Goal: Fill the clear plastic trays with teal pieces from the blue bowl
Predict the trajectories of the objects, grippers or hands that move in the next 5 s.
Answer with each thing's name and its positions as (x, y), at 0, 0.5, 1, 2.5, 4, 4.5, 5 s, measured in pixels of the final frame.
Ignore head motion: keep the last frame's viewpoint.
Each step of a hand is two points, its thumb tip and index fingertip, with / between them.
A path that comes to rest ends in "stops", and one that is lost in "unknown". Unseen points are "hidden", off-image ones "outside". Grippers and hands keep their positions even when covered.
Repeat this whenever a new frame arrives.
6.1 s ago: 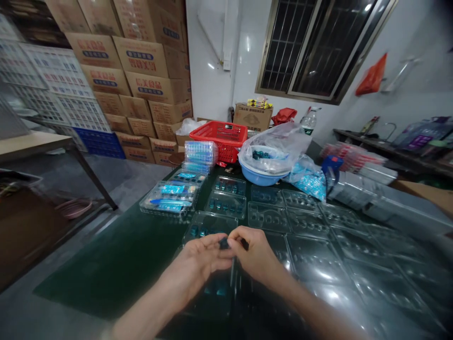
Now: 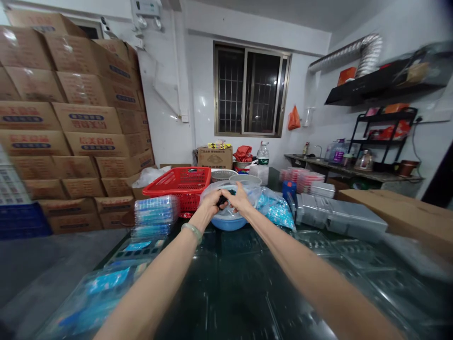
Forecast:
handful of teal pieces: (222, 200) (219, 196) (221, 203) outside outside outside outside
left hand: (224, 187)/(226, 187) (221, 187)/(222, 186) (220, 190)/(223, 190) (206, 339)/outside outside outside outside

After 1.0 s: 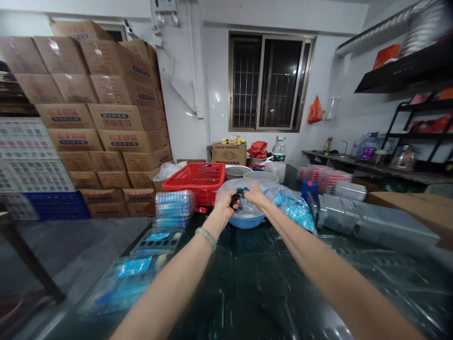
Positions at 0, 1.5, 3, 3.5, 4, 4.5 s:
handful of teal pieces: (236, 200) outside outside outside outside outside
left hand: (235, 187)/(238, 187) outside outside outside outside outside

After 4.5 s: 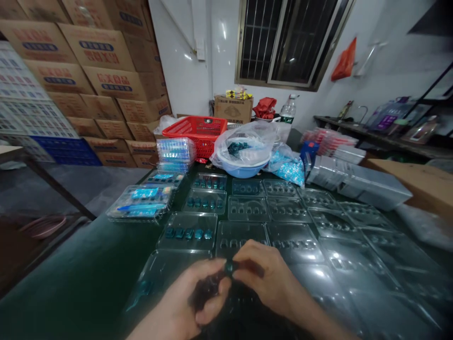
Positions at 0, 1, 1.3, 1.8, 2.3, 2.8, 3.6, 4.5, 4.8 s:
handful of teal pieces: (205, 291) (195, 257) (192, 249) (203, 261) (213, 284) (213, 276) (216, 279) (221, 277) (221, 277)
small teal plastic piece: (230, 267) (243, 186) hidden hidden hidden hidden hidden hidden hidden
small teal plastic piece: hidden hidden hidden hidden hidden (224, 253) (228, 252) (233, 254) (234, 254)
right hand: (237, 273)/(234, 273) (242, 187)/(243, 185) (242, 188)/(241, 182) (222, 247)/(220, 255) (231, 263)/(231, 272) (231, 261)/(225, 258) (239, 251)/(232, 248) (243, 259)/(237, 269) (243, 258)/(236, 268)

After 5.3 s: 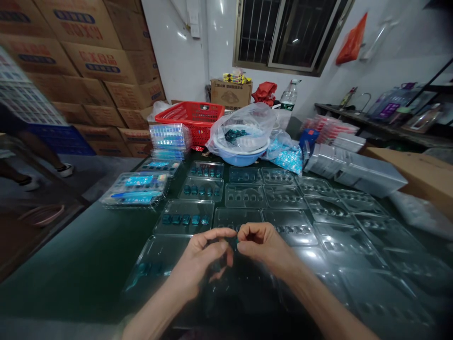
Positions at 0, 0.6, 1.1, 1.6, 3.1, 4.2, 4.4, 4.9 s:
handful of teal pieces: (216, 265) (214, 279) (218, 272) (219, 263) (198, 234) (206, 249) (203, 256) (202, 246)
small teal plastic piece: (236, 241) (234, 252) (238, 249) (236, 243) hidden hidden hidden hidden
small teal plastic piece: hidden hidden hidden hidden hidden (214, 227) (220, 233) (225, 235)
left hand: (228, 242)/(235, 235) (226, 249)/(231, 262) (231, 245)/(231, 255) (232, 238)/(231, 252) (199, 212)/(208, 215) (208, 222)/(214, 226) (215, 229)/(218, 237) (222, 232)/(211, 238)
right hand: (240, 245)/(243, 247) (238, 250)/(241, 252) (244, 247)/(247, 240) (243, 250)/(235, 241) (221, 206)/(218, 199) (221, 228)/(224, 224) (225, 230)/(231, 224) (227, 236)/(232, 229)

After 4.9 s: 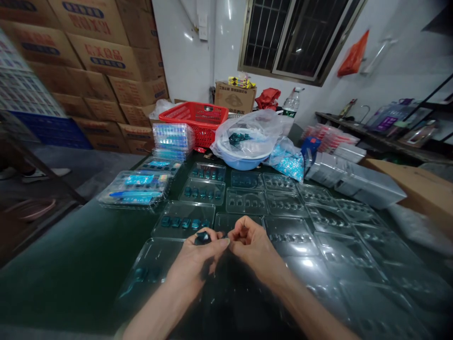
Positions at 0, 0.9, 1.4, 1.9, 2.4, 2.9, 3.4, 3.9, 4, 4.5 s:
handful of teal pieces: (205, 253) (222, 244) (205, 236) (208, 236) (220, 249) (220, 253) (223, 255) (220, 257) (219, 259) (223, 261)
small teal plastic piece: (229, 242) (238, 231) (255, 178) hidden hidden hidden hidden hidden hidden hidden
small teal plastic piece: hidden hidden hidden hidden hidden hidden (235, 232) (239, 230) (237, 232) (245, 234)
left hand: (226, 239)/(214, 245) (234, 223)/(233, 229) (209, 216)/(218, 220) (204, 210)/(222, 215) (217, 220)/(230, 238) (221, 222)/(235, 236) (232, 229)/(233, 226) (237, 233)/(231, 233) (236, 235)/(229, 235) (238, 236)/(240, 230)
right hand: (231, 243)/(236, 236) (242, 237)/(238, 232) (254, 176)/(256, 177) (251, 180)/(252, 175) (223, 227)/(227, 236) (228, 237)/(226, 234) (237, 224)/(238, 223) (243, 230)/(243, 221) (244, 232)/(245, 224) (252, 232)/(251, 225)

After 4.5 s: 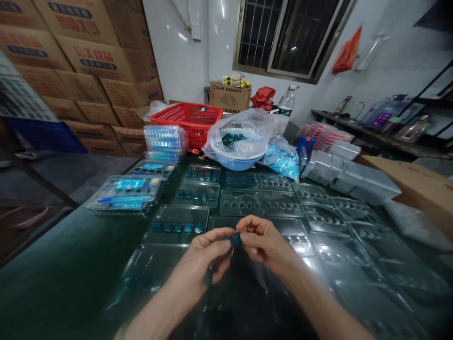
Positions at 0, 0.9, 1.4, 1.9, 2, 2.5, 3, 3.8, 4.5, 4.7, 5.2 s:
handful of teal pieces: (212, 268) (217, 259) (201, 246) (201, 242) (200, 247) (200, 267) (203, 269) (208, 271) (211, 260) (210, 261) (195, 254)
small teal plastic piece: (236, 239) (247, 228) (256, 177) hidden hidden hidden hidden hidden hidden hidden hidden
small teal plastic piece: hidden hidden hidden hidden hidden hidden (219, 243) (227, 248) (225, 240) (226, 242) (229, 200)
left hand: (229, 242)/(231, 235) (228, 229)/(235, 237) (209, 226)/(218, 227) (209, 222)/(212, 231) (209, 224)/(210, 230) (212, 237)/(212, 243) (217, 242)/(214, 251) (221, 242)/(218, 257) (221, 232)/(221, 241) (222, 236)/(218, 243) (201, 225)/(209, 230)
right hand: (243, 236)/(242, 229) (251, 225)/(248, 220) (254, 178)/(254, 176) (254, 183)/(254, 178) (253, 184)/(253, 175) (218, 249)/(218, 247) (220, 252)/(222, 252) (232, 249)/(238, 243) (234, 247)/(230, 243) (231, 250)/(227, 246) (231, 201)/(229, 199)

